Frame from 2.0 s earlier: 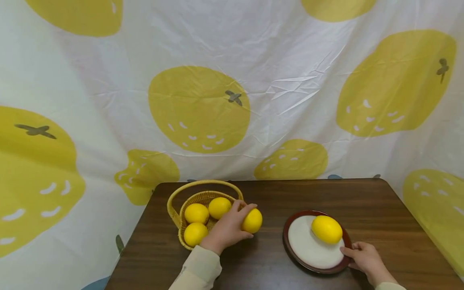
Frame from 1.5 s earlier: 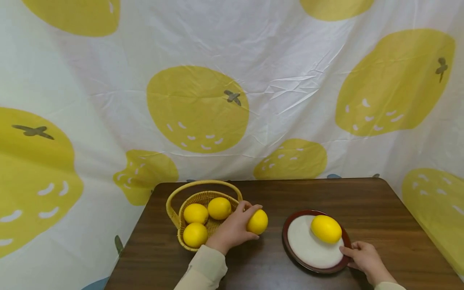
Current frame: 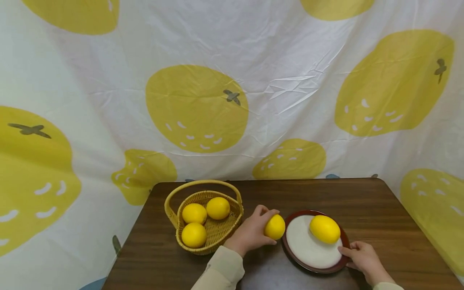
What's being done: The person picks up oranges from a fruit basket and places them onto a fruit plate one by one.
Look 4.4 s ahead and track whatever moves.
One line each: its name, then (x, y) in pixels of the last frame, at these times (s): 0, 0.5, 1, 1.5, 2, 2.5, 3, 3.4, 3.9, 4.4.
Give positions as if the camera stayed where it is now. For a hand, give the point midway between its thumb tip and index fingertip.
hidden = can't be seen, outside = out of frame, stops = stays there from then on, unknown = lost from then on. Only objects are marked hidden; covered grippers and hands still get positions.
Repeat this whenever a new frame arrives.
yellow citrus fruit: (274, 227) (280, 228) (284, 230) (288, 230) (294, 231) (296, 231) (300, 229) (300, 225) stops
left hand: (272, 221) (277, 222) (281, 223) (284, 223) (290, 224) (291, 224) (295, 221) (295, 217) stops

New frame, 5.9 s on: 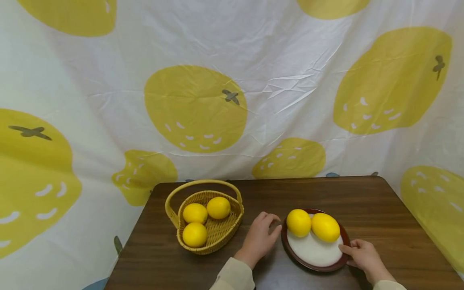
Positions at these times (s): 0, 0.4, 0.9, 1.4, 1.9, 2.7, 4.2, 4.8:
left hand: (274, 218) (266, 219) (257, 216) (251, 214) (244, 210) (234, 205) (223, 201) (224, 201)

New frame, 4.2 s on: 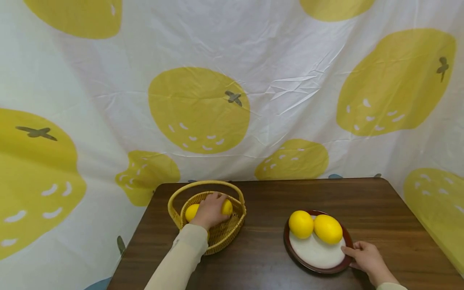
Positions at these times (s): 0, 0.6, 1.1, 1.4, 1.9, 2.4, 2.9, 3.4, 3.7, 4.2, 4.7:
yellow citrus fruit: (221, 208) (221, 208) (221, 208) (221, 208) (222, 208) (223, 208) (224, 208) (226, 211) (229, 212) (231, 214) (236, 213)
left hand: (226, 201) (226, 202) (226, 203) (226, 203) (226, 203) (226, 202) (226, 202) (227, 204) (229, 205) (232, 207) (236, 206)

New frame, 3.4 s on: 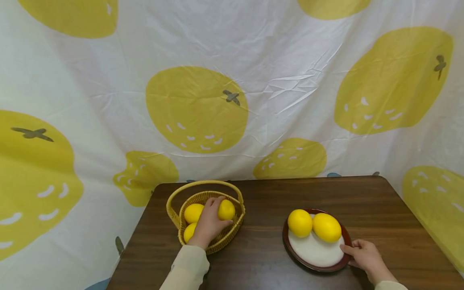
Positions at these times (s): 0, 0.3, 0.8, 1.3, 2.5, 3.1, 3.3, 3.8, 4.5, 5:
yellow citrus fruit: (225, 210) (227, 212) (230, 213) (234, 213) (245, 216) (251, 220) (252, 220) (261, 224) (273, 231) (281, 234)
left hand: (226, 204) (228, 205) (230, 206) (235, 206) (246, 209) (250, 212) (252, 213) (260, 217) (272, 223) (279, 226)

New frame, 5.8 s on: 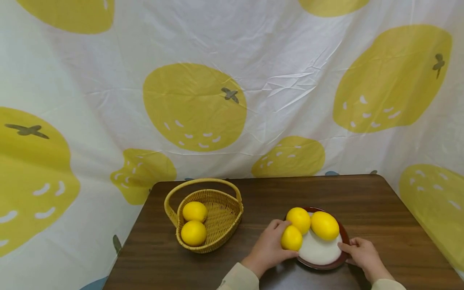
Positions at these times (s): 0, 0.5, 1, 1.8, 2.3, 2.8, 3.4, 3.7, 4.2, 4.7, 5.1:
yellow citrus fruit: (291, 238) (297, 241) (305, 246) (318, 251) (325, 250) (331, 252) (329, 252) (328, 253) stops
left hand: (287, 230) (293, 234) (302, 238) (314, 243) (317, 242) (323, 245) (321, 244) (319, 245) stops

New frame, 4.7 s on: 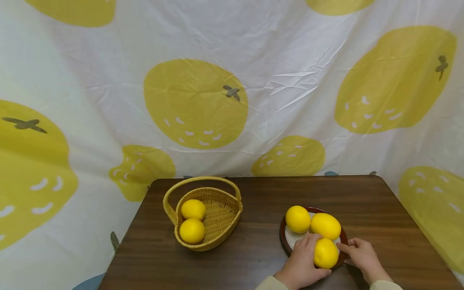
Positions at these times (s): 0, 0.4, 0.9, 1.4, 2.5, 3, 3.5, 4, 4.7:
left hand: (317, 246) (317, 247) (315, 246) (308, 243) (287, 237) (275, 234) (267, 231) (259, 228) (244, 223)

